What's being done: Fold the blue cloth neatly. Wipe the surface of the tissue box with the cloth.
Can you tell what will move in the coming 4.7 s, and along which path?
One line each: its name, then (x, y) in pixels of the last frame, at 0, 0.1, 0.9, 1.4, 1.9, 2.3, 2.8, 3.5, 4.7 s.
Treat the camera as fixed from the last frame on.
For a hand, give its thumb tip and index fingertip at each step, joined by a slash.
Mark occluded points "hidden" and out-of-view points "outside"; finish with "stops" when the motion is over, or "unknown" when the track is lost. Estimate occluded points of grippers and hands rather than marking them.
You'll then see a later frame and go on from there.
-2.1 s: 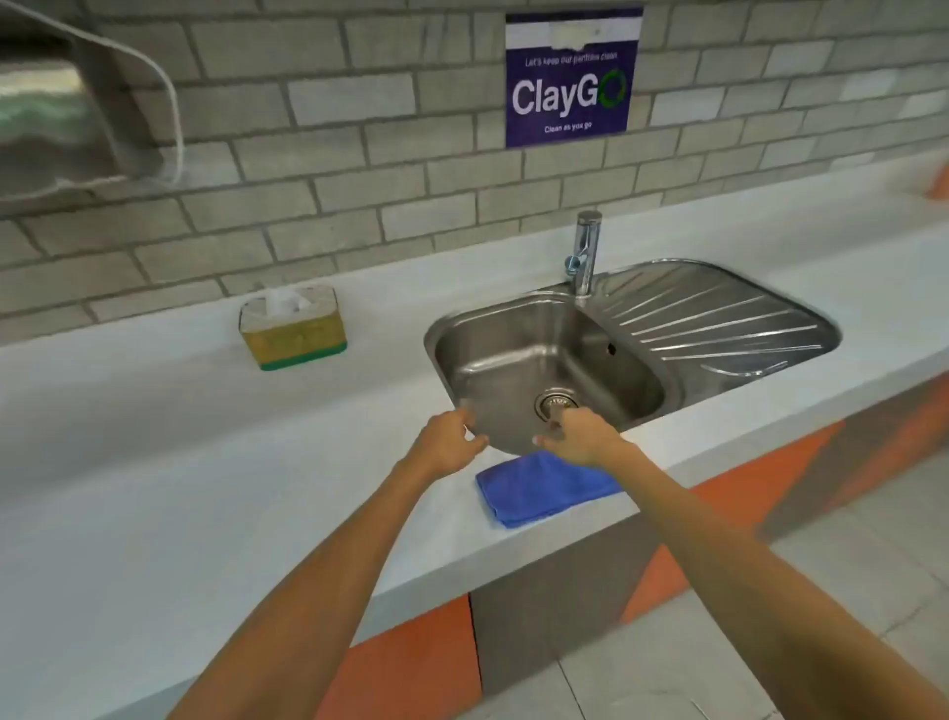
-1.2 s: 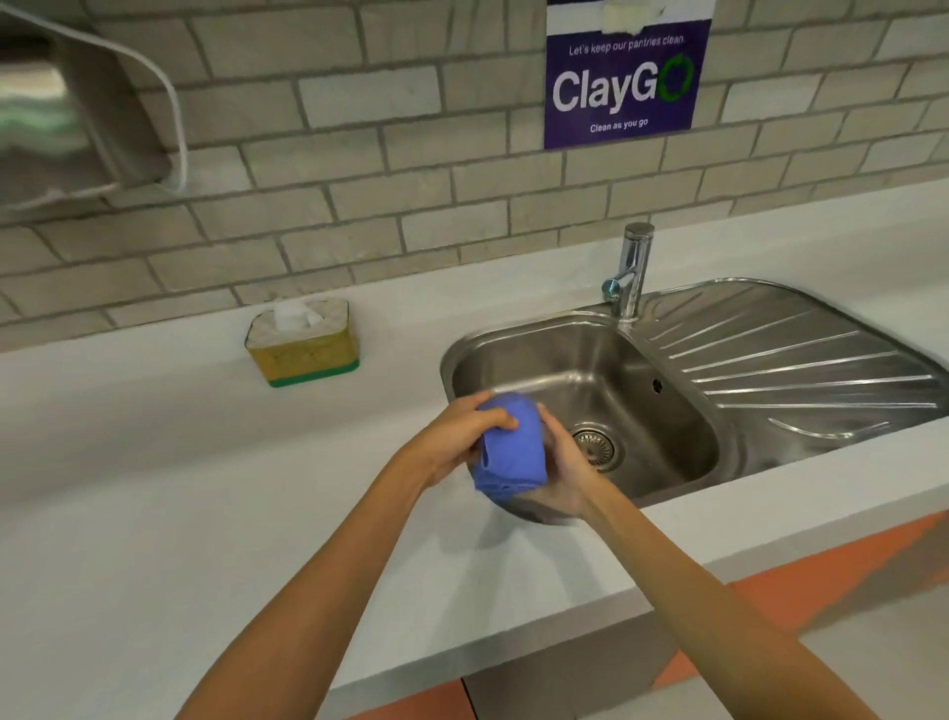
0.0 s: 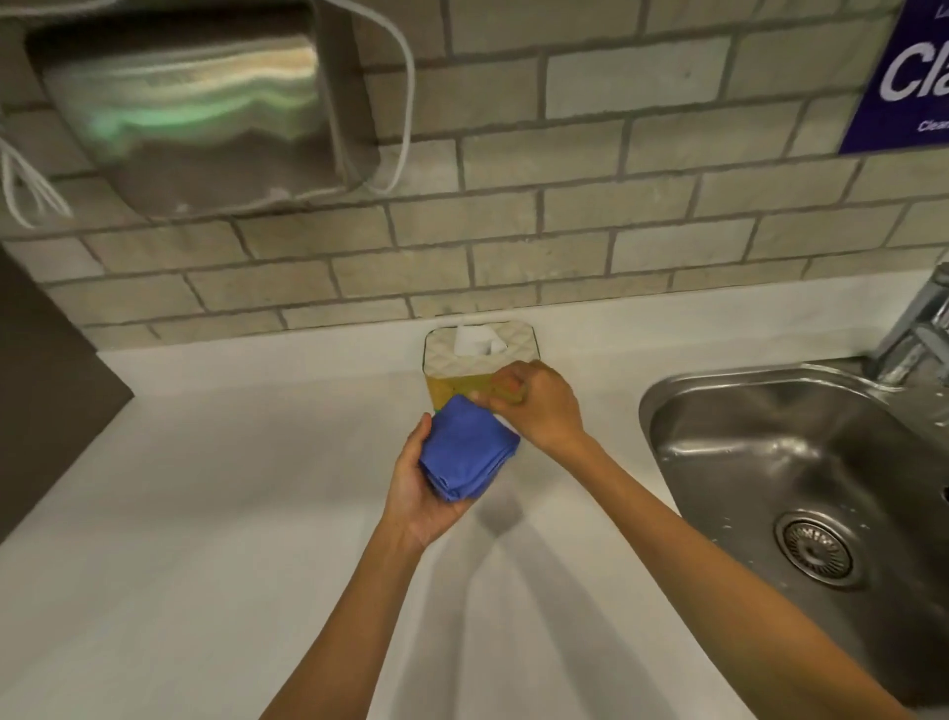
blue cloth: (467, 448) (442, 446) (417, 376) (408, 438) (406, 423) (422, 423) (437, 427) (457, 439) (456, 422)
yellow tissue box with green base: (479, 364) (479, 364) (487, 372) (496, 450) (496, 453) (503, 448) (504, 446) (494, 447) (492, 440)
left hand: (438, 417)/(477, 418) (424, 424)/(451, 421) (436, 367)/(425, 371) (426, 418)/(425, 442) (425, 396)/(421, 441) (438, 424)/(410, 401) (483, 438)/(459, 410) (495, 467)/(475, 416) (492, 438)/(466, 400)
right hand: (471, 392)/(495, 382) (518, 365)/(527, 369) (535, 369)/(529, 353) (556, 427)/(559, 425) (555, 412)/(563, 409) (556, 400)/(540, 403) (544, 401)/(535, 399) (540, 404)/(540, 389) (530, 411)/(520, 428)

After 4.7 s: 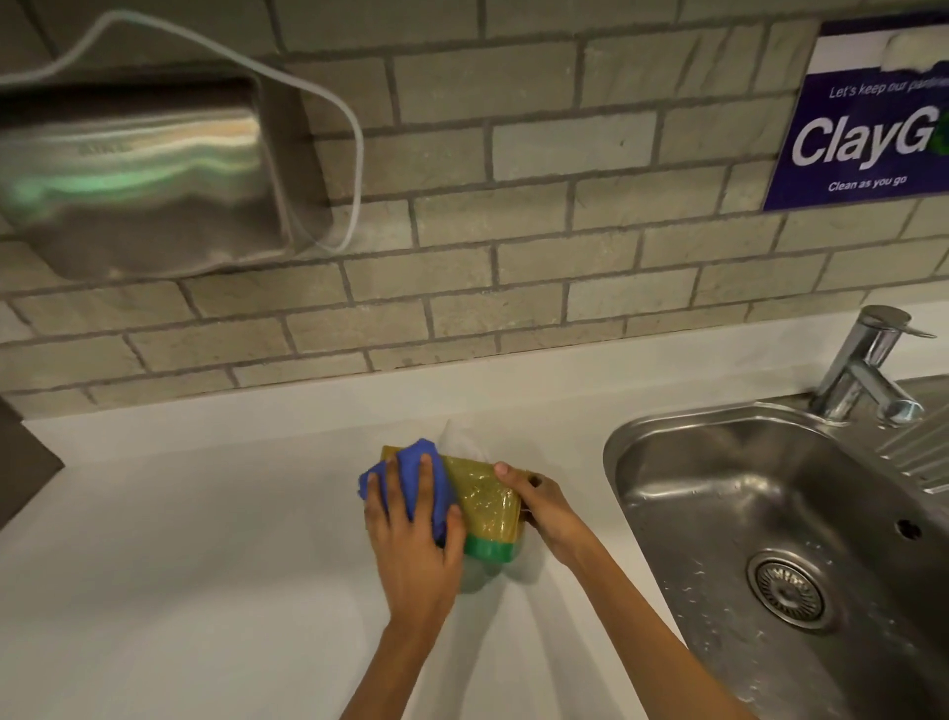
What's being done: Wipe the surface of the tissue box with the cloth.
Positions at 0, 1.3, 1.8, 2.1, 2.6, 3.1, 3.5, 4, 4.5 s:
blue cloth: (409, 487) (405, 480) (417, 518) (384, 521) (355, 537) (352, 546) (352, 513) (364, 547) (372, 534)
yellow tissue box with green base: (452, 500) (454, 501) (436, 498) (427, 494) (421, 509) (427, 516) (444, 511) (457, 512) (466, 533)
left hand: (450, 500)/(423, 460) (444, 476)/(411, 450) (448, 517)/(407, 487) (439, 491)/(376, 491) (385, 532)/(342, 517) (395, 529)/(335, 517) (375, 501)/(356, 484) (371, 537)/(357, 506) (382, 505)/(369, 492)
right hand: (490, 468)/(482, 484) (482, 475)/(500, 472) (453, 480)/(504, 450) (460, 489)/(486, 459) (427, 578)/(464, 518) (512, 499)/(511, 490) (535, 464)/(522, 461) (513, 477)/(511, 465) (515, 511)/(530, 463)

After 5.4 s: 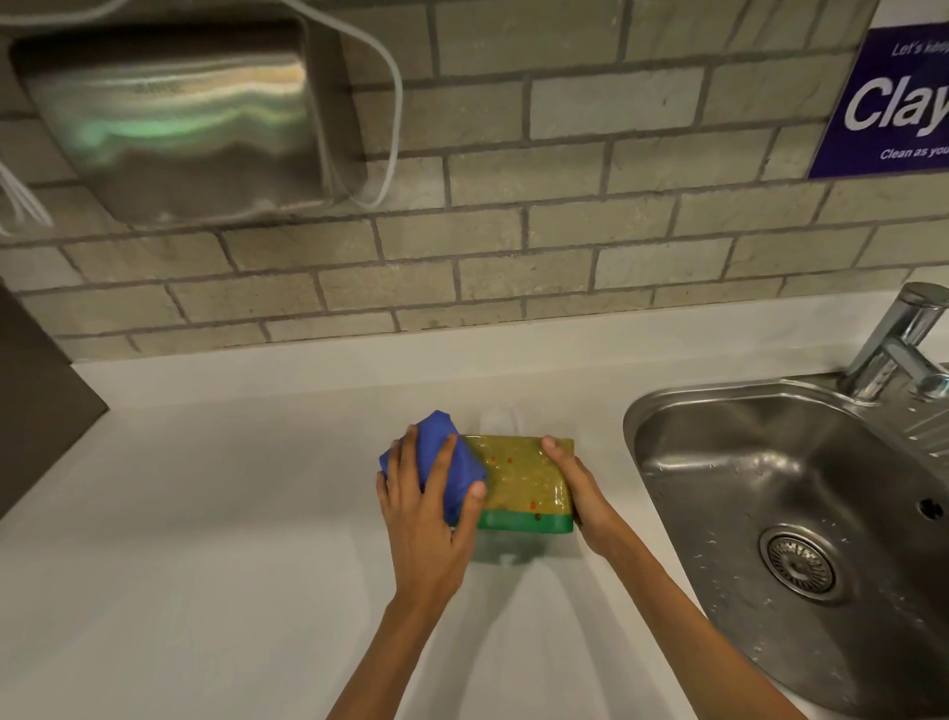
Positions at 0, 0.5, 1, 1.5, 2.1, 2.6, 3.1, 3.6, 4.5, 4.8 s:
blue cloth: (436, 466) (435, 468) (436, 470) (482, 445) (508, 463) (440, 436) (483, 457) (449, 471) (425, 531) (455, 583)
yellow tissue box with green base: (504, 482) (498, 476) (495, 471) (482, 463) (490, 458) (495, 456) (487, 450) (477, 451) (474, 466) (472, 470)
left hand: (476, 474)/(447, 428) (468, 483)/(449, 440) (469, 481)/(455, 444) (524, 442)/(497, 417) (552, 466)/(531, 447) (482, 437)/(457, 409) (519, 462)/(497, 438) (503, 457)/(434, 431) (399, 502)/(404, 504) (422, 545)/(444, 546)
right hand: (538, 442)/(529, 449) (540, 439)/(533, 450) (539, 433)/(532, 448) (538, 424)/(521, 445) (545, 420)/(524, 442) (540, 424)/(535, 443) (530, 422)/(520, 441) (542, 421)/(547, 431) (473, 531)/(501, 499) (485, 558)/(497, 529)

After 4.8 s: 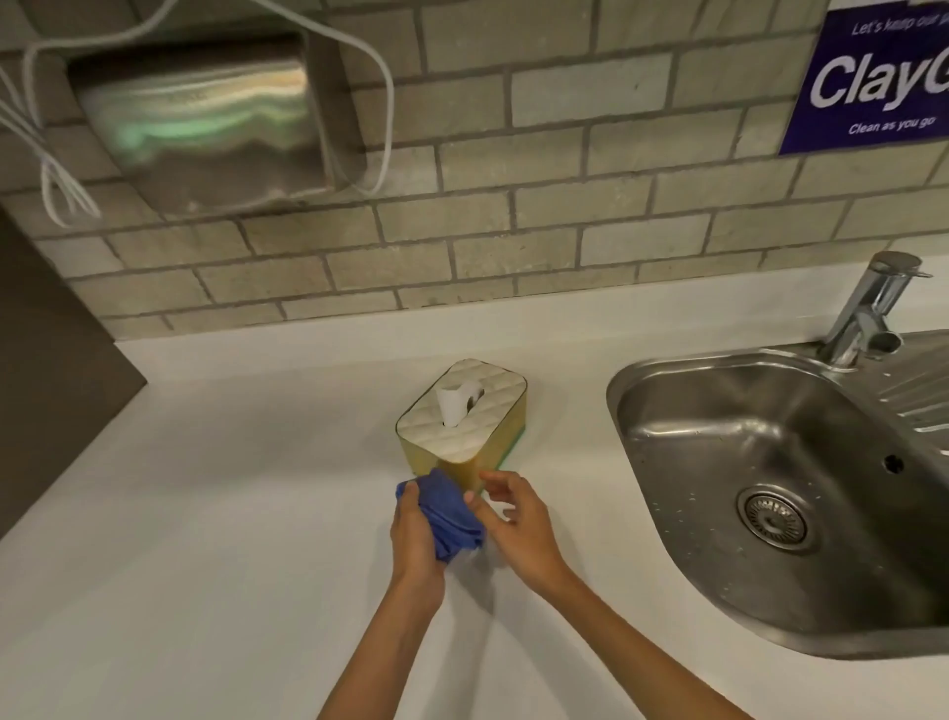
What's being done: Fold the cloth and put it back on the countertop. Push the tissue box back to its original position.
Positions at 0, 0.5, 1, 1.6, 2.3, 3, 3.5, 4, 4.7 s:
blue cloth: (442, 514) (547, 529) (683, 532) (849, 708) (843, 682) (843, 682) (843, 682) hidden hidden
yellow tissue box with green base: (463, 423) (463, 423) (463, 423) (463, 423) (463, 423) (464, 427) (465, 408) (465, 365) (469, 352)
left hand: (415, 483)/(436, 488) (494, 470)/(505, 487) (610, 515)/(613, 501) (742, 682)/(728, 654) (694, 572)/(662, 542) (446, 433)/(415, 440) (420, 402)/(396, 403) (423, 344)/(398, 346) (431, 332)/(405, 333)
right hand: (467, 492)/(480, 472) (557, 521)/(547, 510) (740, 525)/(724, 506) (921, 687)/(910, 652) (804, 577)/(810, 539) (537, 382)/(547, 381) (507, 379)/(514, 376) (497, 355)/(510, 350) (500, 341)/(512, 337)

